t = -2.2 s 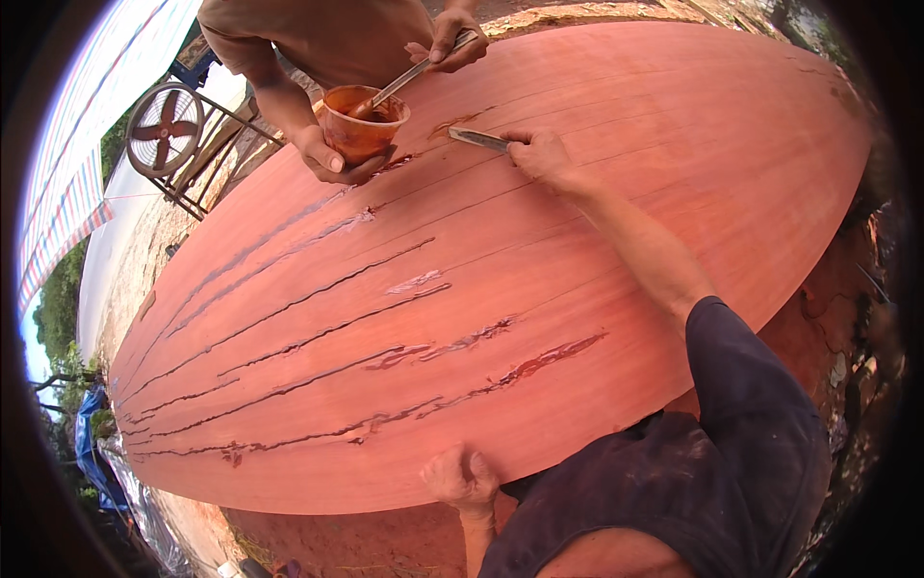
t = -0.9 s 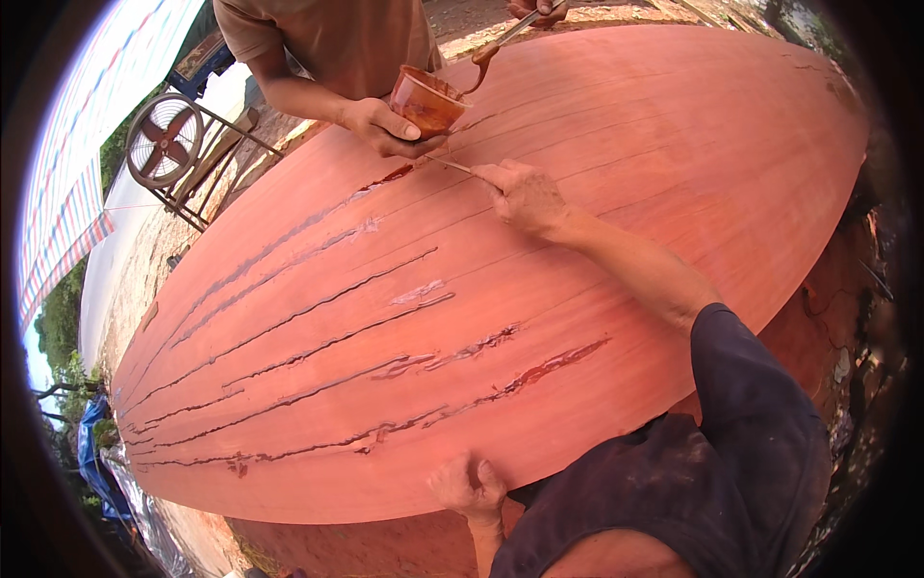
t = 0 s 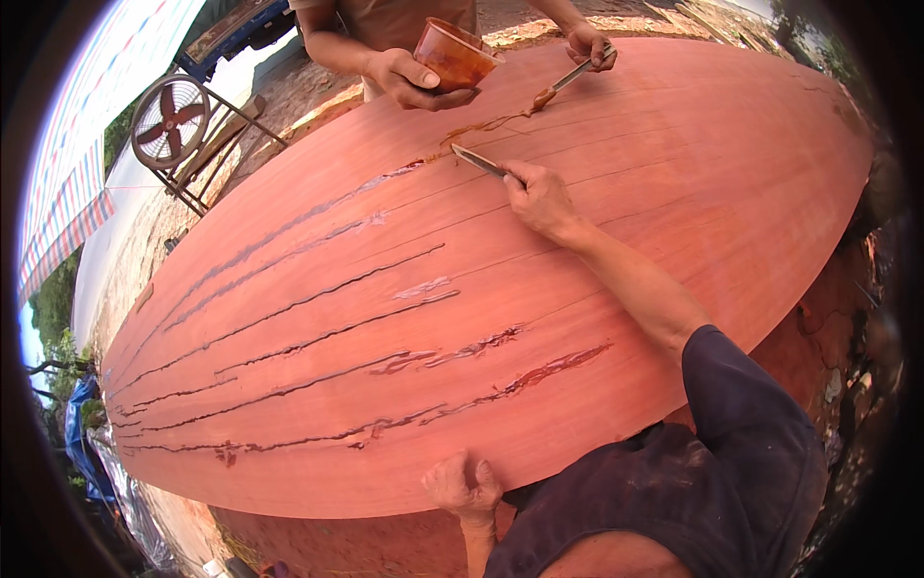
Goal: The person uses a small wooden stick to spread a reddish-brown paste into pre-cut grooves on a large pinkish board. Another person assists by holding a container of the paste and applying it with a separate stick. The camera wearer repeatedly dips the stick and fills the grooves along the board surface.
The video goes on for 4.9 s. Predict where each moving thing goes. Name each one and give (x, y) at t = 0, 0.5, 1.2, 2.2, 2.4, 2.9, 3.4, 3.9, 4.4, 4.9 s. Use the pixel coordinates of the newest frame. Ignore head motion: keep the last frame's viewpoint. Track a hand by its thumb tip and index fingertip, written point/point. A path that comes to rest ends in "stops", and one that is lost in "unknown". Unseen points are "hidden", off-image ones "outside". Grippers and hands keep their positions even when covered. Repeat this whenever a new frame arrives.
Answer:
flat bamboo spreading stick: (485, 163) (484, 163) (479, 147) (468, 167) (462, 171) (458, 171) (503, 162) (487, 181) (474, 161) (479, 166)
right hand: (510, 175)/(502, 165) (507, 177)/(500, 166) (502, 158)/(496, 150) (496, 181)/(487, 168) (491, 192)/(482, 180) (482, 184)/(473, 171) (535, 169)/(525, 162) (517, 191)/(506, 183) (501, 177)/(491, 165) (505, 191)/(490, 174)

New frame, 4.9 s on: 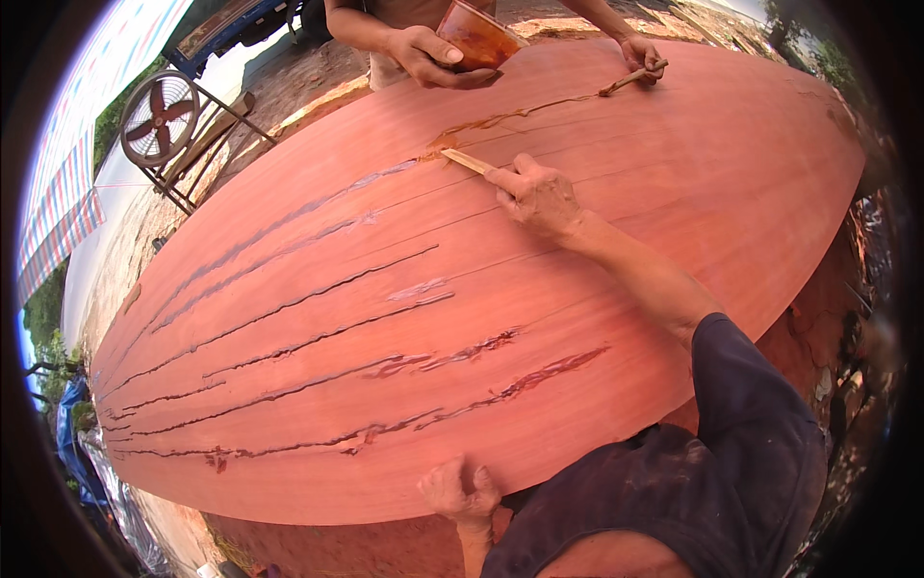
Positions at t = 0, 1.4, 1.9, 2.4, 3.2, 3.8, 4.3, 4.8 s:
flat bamboo spreading stick: (474, 165) (532, 134) (512, 149) (502, 158) (464, 172) (463, 173) (565, 132) (555, 134)
right hand: (500, 191)/(485, 173) (556, 146)/(547, 138) (534, 160)/(526, 152) (531, 166)/(523, 161) (486, 206)/(477, 189) (493, 200)/(482, 181) (586, 148)/(579, 141) (575, 147)/(570, 140)

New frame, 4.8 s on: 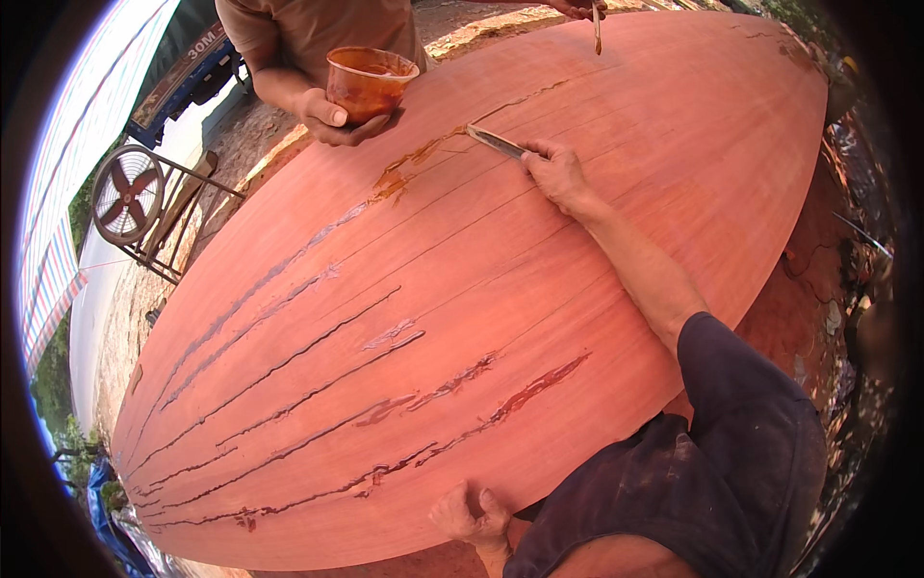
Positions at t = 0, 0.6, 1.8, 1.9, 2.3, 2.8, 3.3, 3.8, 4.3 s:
flat bamboo spreading stick: (500, 143) (465, 161) (424, 205) (427, 197) (444, 187) (534, 126) (564, 122) (551, 123) (548, 121)
right hand: (523, 152)/(516, 145) (496, 167)/(487, 164) (459, 227)/(446, 213) (460, 220)/(450, 206) (478, 211)/(469, 196) (562, 139)/(553, 132) (584, 131)/(577, 125) (575, 136)/(566, 127) (570, 133)/(564, 126)

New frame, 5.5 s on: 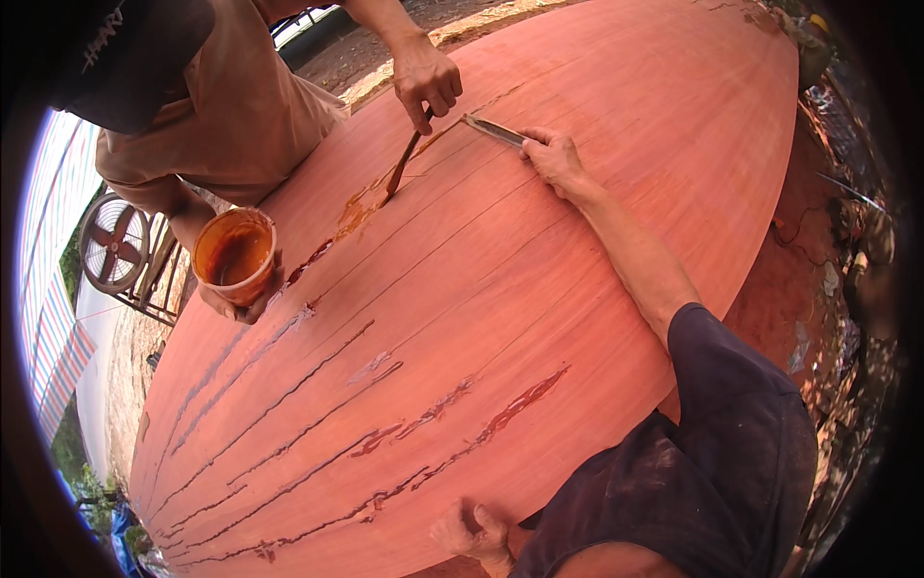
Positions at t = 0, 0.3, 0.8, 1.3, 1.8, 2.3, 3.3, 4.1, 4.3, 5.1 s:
flat bamboo spreading stick: (498, 131) (489, 143) (510, 154) (509, 177) (480, 179) (485, 174) (530, 149) (520, 152) (524, 148) (507, 136)
right hand: (522, 140)/(515, 132) (516, 148)/(510, 141) (541, 161)/(532, 154) (546, 185)/(534, 179) (512, 185)/(503, 179) (517, 184)/(506, 177) (557, 162)/(548, 156) (539, 177)/(535, 167) (545, 173)/(542, 165) (543, 139)/(531, 133)

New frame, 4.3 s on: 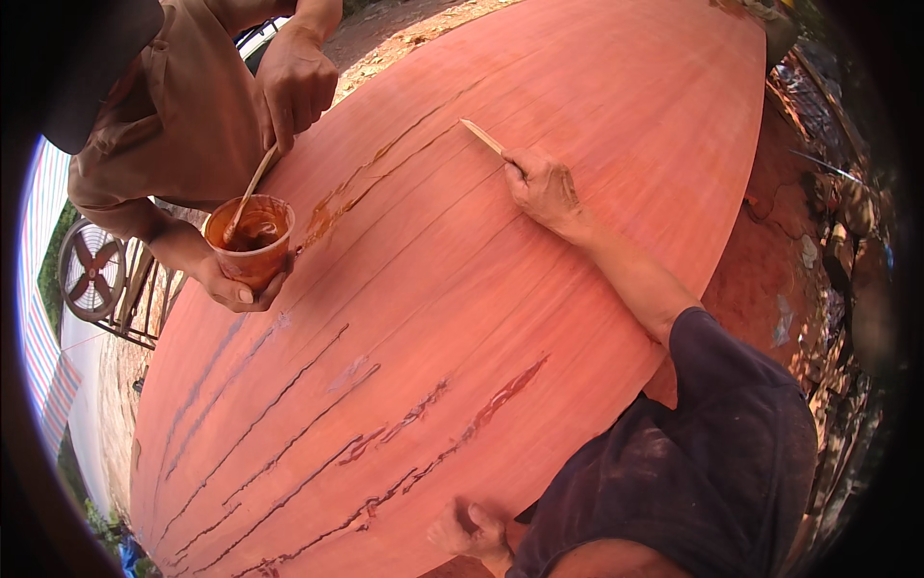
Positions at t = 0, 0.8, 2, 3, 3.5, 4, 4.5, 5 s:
flat bamboo spreading stick: (488, 140) (470, 130) (425, 151) (412, 159) (484, 165) (480, 279) (477, 337) (520, 344)
right hand: (511, 164)/(507, 156) (507, 130)/(495, 126) (453, 155)/(446, 148) (440, 163)/(433, 160) (525, 175)/(513, 170) (531, 278)/(514, 273) (525, 326)/(508, 325) (568, 335)/(551, 330)

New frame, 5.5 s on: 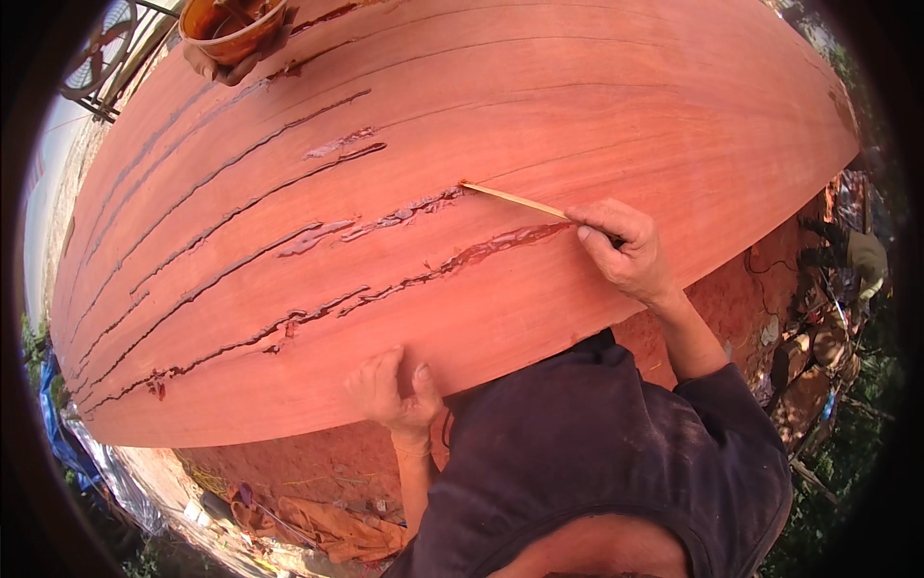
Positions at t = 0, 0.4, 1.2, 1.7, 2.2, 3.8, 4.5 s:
flat bamboo spreading stick: (524, 202) (540, 200) (592, 197) outside (255, 13) outside (303, 10)
right hand: (586, 230)/(571, 214) (598, 227)/(581, 213) (639, 209)/(626, 209) outside outside outside (351, 3)/(358, 9)

